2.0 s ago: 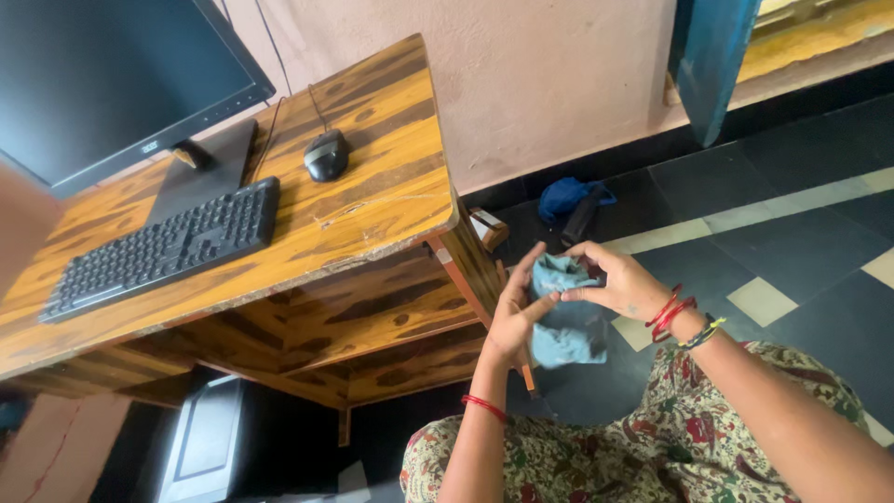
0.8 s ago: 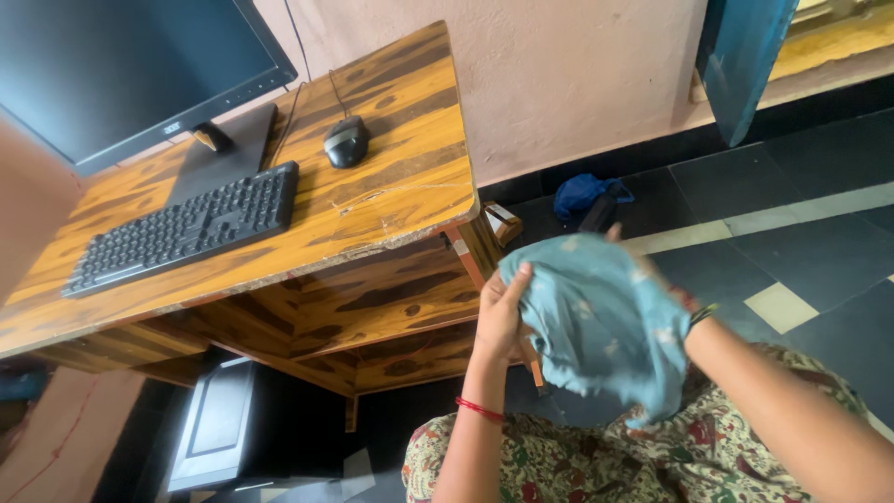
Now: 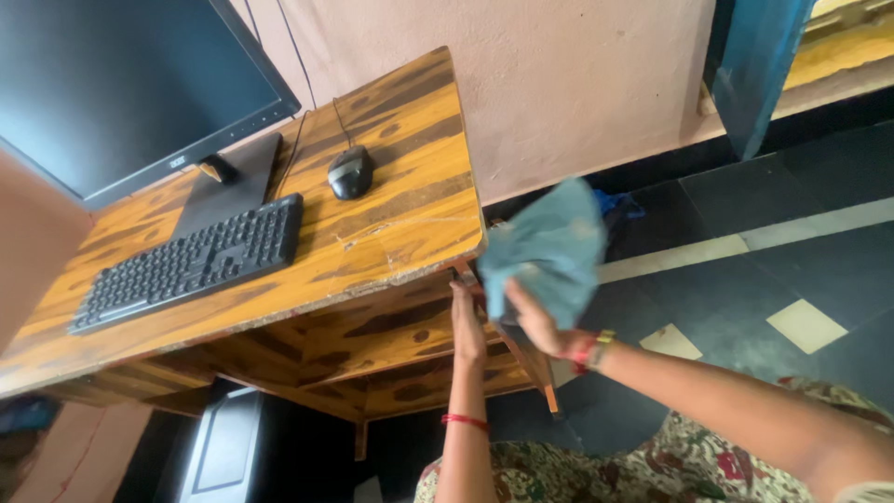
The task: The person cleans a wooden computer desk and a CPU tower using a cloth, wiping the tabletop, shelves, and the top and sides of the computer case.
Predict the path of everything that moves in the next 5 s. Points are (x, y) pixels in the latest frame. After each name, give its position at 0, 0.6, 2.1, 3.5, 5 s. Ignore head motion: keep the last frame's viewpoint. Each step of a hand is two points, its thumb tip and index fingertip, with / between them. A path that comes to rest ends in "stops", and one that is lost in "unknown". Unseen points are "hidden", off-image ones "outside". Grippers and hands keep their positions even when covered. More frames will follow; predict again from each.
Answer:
light blue cleaning cloth: (548, 254) (488, 181) (526, 230) (556, 344) (583, 422)
left hand: (452, 283)/(483, 287) (482, 308)/(476, 296) (485, 333)/(492, 319) (483, 338)/(489, 325) (487, 306)/(482, 301)
right hand: (518, 281)/(506, 290) (464, 181)/(446, 178) (496, 253)/(485, 258) (541, 351)/(546, 346) (550, 384)/(559, 381)

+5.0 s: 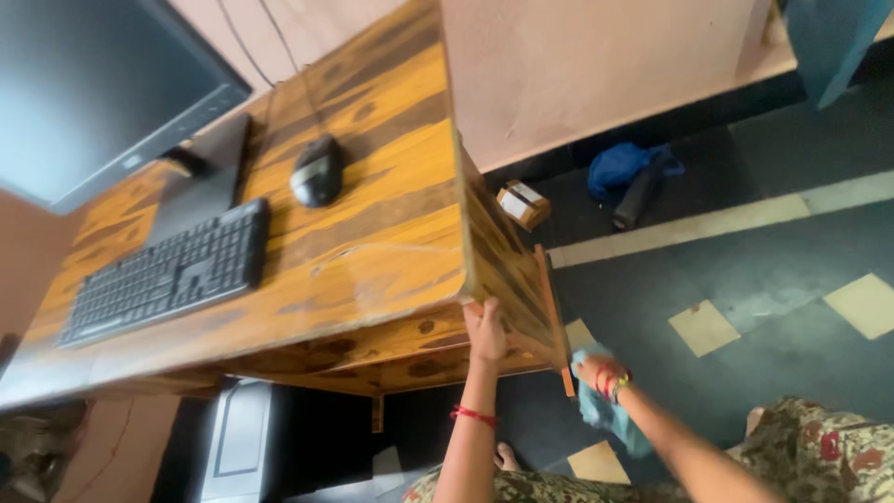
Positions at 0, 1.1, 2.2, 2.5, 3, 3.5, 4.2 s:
light blue cleaning cloth: (606, 405) (370, 283) (201, 327) (132, 326) (319, 297) (386, 315) (467, 319)
left hand: (494, 298)/(489, 291) (310, 411)/(365, 332) (231, 438)/(257, 404) (212, 457)/(244, 415) (251, 444)/(281, 412) (275, 459)/(306, 429) (281, 452)/(297, 425)
right hand: (569, 366)/(580, 361) (270, 343)/(290, 308) (171, 380)/(139, 367) (136, 377)/(121, 360) (300, 338)/(337, 307) (322, 347)/(316, 335) (432, 339)/(436, 307)

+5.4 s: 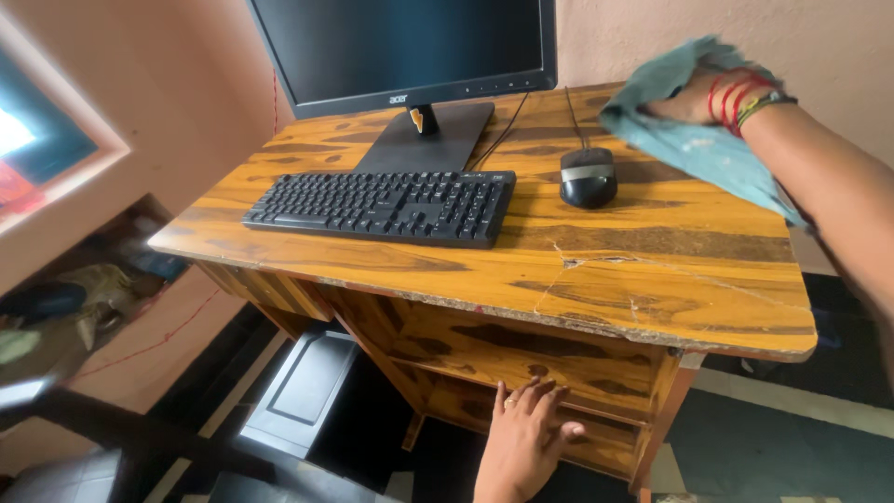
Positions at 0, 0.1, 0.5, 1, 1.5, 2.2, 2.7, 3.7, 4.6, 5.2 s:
light blue cleaning cloth: (677, 119) (692, 119) (703, 154) (736, 292) (703, 367) (481, 288) (727, 285) (481, 254) (700, 334) (708, 378)
left hand: (579, 426)/(561, 384) (578, 422)/(559, 385) (567, 422)/(552, 383) (528, 419)/(514, 383) (443, 422)/(434, 392) (441, 412)/(433, 383) (393, 402)/(391, 376) (320, 403)/(356, 381) (329, 414)/(366, 396) (354, 403)/(388, 386)
right hand: (642, 111)/(660, 94) (655, 96)/(681, 74) (697, 105)/(718, 111) (711, 208)/(735, 219) (638, 293)/(717, 325) (414, 314)/(455, 293) (643, 321)/(694, 312) (470, 287)/(469, 289) (675, 327)/(692, 320) (666, 348)/(674, 345)

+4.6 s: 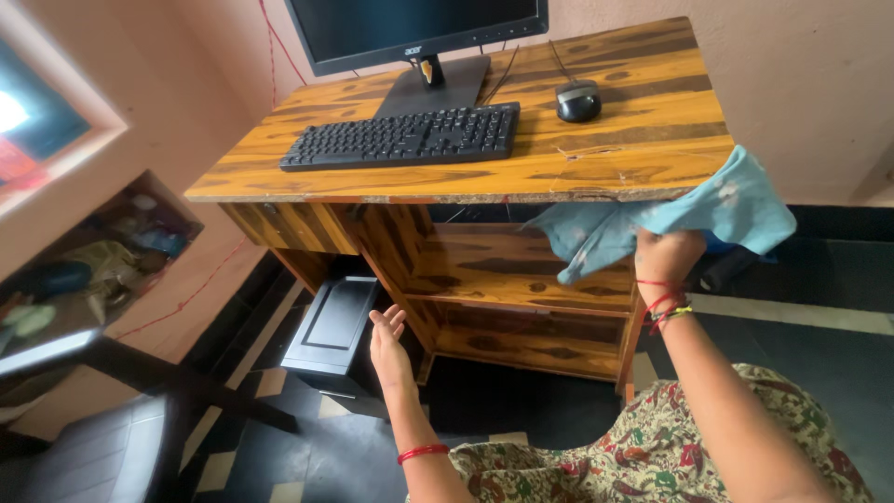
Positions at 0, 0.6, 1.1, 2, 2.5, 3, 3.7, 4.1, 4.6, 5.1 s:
light blue cleaning cloth: (664, 217) (670, 255) (658, 302) (636, 333) (591, 301) (570, 274) (461, 308) (546, 274) (581, 321) (543, 366)
left hand: (372, 314)/(396, 306) (392, 303)/(413, 297) (400, 296)/(420, 290) (402, 300)/(419, 295) (390, 304)/(406, 300) (367, 320)/(383, 318) (422, 303)/(426, 309) (419, 308)/(421, 312) (417, 327)/(417, 329) (449, 357)/(433, 360)
right hand: (645, 214)/(657, 208) (638, 237)/(643, 235) (630, 289)/(635, 283) (627, 319)/(636, 329) (572, 294)/(581, 289) (544, 242)/(548, 237) (449, 295)/(449, 283) (552, 239)/(559, 231) (566, 299)/(567, 292) (554, 367)/(543, 356)

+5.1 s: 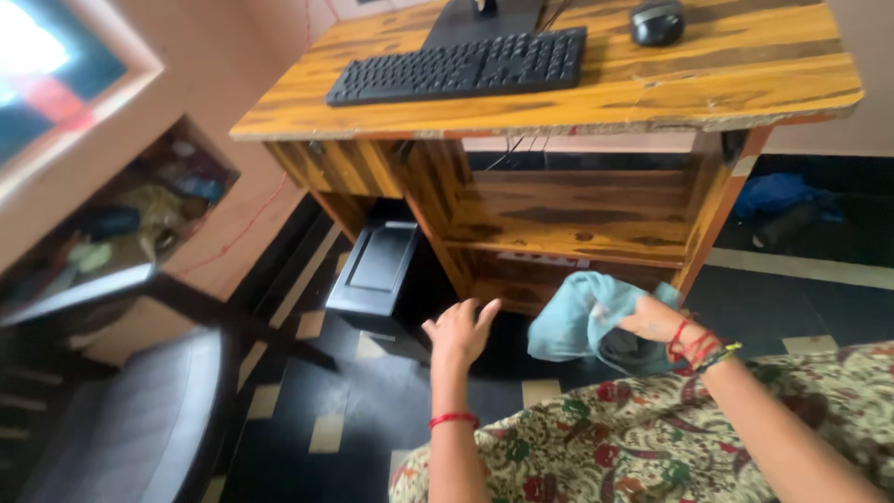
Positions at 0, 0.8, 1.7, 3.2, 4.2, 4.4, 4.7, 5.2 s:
light blue cleaning cloth: (590, 319) (574, 201) (597, 214) (522, 206) (490, 224) (536, 229) (635, 242) (484, 233)
left hand: (495, 305)/(477, 307) (510, 234)/(499, 222) (485, 238)/(465, 232) (510, 322)/(482, 301) (496, 313)/(468, 293) (499, 315)/(470, 293) (489, 327)/(456, 305) (482, 329)/(451, 307)
right hand: (602, 320)/(590, 309) (613, 173)/(603, 167) (590, 205)/(613, 172) (502, 220)/(505, 201) (468, 249)/(469, 226) (523, 260)/(513, 233) (618, 271)/(605, 243) (468, 246)/(466, 227)

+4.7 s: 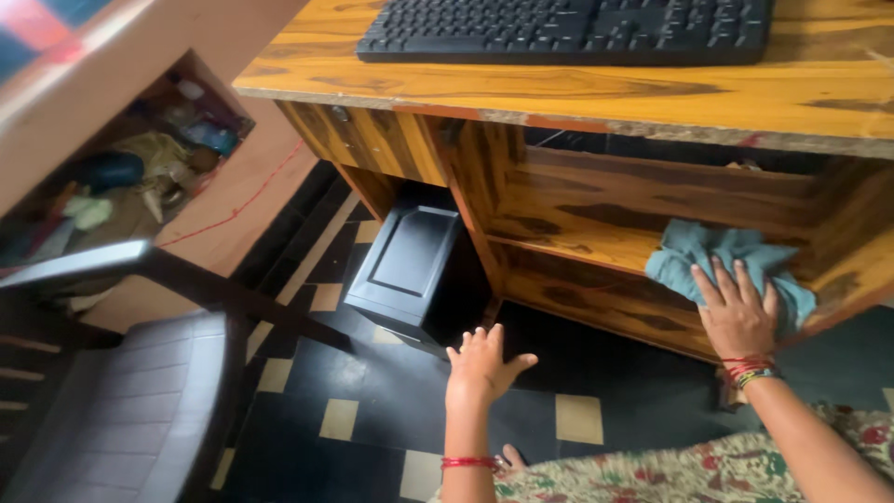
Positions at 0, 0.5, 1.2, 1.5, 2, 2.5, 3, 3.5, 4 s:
light blue cleaning cloth: (729, 268) (528, 230) (728, 269) (740, 288) (871, 250) (893, 262) (810, 278) (873, 296) (838, 307)
left hand: (534, 359)/(493, 323) (524, 359)/(485, 323) (537, 361)/(503, 323) (538, 369)/(505, 328) (543, 370)/(507, 331) (587, 378)/(553, 333) (592, 363)/(553, 319) (583, 361)/(547, 315) (614, 373)/(579, 325)
right hand: (698, 299)/(688, 264) (506, 244)/(506, 221) (718, 291)/(707, 262) (736, 318)/(719, 289) (845, 290)/(820, 254) (860, 292)/(868, 264) (790, 310)/(789, 276) (874, 298)/outside (850, 306)/(866, 298)

